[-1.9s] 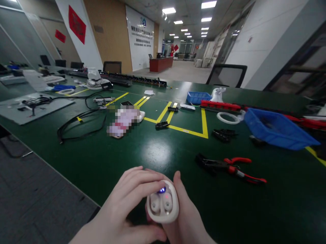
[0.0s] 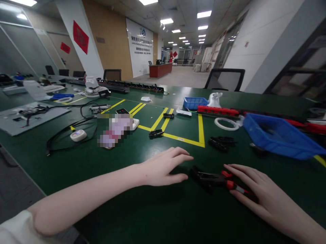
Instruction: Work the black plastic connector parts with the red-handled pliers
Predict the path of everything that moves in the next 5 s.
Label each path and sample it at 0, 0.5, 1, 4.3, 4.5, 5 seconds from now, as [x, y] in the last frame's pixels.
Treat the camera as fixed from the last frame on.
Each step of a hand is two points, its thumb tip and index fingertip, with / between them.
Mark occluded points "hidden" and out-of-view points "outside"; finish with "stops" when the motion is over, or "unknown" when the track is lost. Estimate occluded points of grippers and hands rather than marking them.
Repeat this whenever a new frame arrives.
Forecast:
red-handled pliers: [226, 181] [225, 184] [232, 186] [221, 198] [221, 198] [224, 194]
black plastic connector: [200, 178] [196, 178] [195, 179] [192, 184] [190, 186] [187, 184]
left hand: [186, 177]/[194, 160] [199, 180]/[202, 173] [194, 182]/[197, 181] [198, 199]/[195, 178] [198, 203]/[192, 183] [194, 199]/[191, 180]
right hand: [232, 189]/[224, 166] [233, 193]/[223, 171] [238, 197]/[231, 173] [227, 211]/[222, 189] [224, 209]/[221, 188] [231, 203]/[228, 183]

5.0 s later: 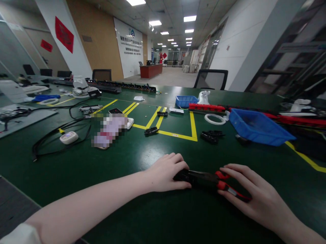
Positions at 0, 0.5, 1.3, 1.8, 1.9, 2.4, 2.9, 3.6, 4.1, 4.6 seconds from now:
red-handled pliers: [217, 180] [217, 185] [216, 185] [216, 187] [216, 187] [217, 186] [215, 189] [216, 189] stops
right hand: [223, 188]/[220, 170] [223, 192]/[218, 174] [223, 194]/[218, 174] [222, 196]/[216, 177] [222, 196]/[217, 176] [223, 196]/[217, 177] [220, 197]/[215, 178] [220, 197]/[215, 180] [221, 195]/[219, 178] [225, 194]/[220, 178]

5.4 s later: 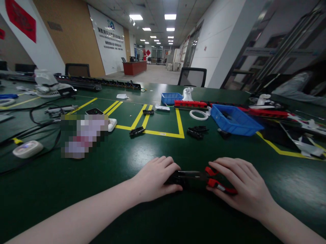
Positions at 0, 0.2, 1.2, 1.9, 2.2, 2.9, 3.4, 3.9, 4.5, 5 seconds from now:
red-handled pliers: [208, 178] [207, 177] [194, 165] [191, 166] [190, 166] [191, 167] [191, 167] [191, 166] [191, 167] [191, 164]
left hand: [180, 189]/[179, 173] [180, 191]/[179, 173] [184, 190]/[174, 177] [184, 191]/[176, 178] [184, 192]/[175, 179] [185, 193]/[176, 179] [184, 194]/[177, 178] stops
right hand: [212, 181]/[209, 164] [212, 181]/[209, 164] [194, 173]/[193, 163] [193, 157]/[187, 158] [192, 157]/[188, 160] [191, 159]/[188, 161] [191, 159]/[188, 162] [192, 158]/[189, 161] [192, 158]/[189, 163] [192, 157]/[186, 158]

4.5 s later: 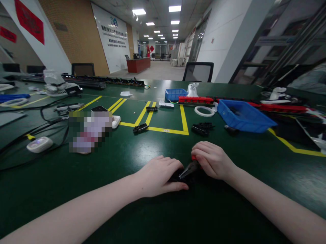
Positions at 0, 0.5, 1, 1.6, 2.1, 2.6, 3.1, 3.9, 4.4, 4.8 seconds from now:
right hand: [196, 155]/[194, 160] [196, 154]/[191, 155] [194, 152]/[188, 154] [194, 155]/[189, 158] stops

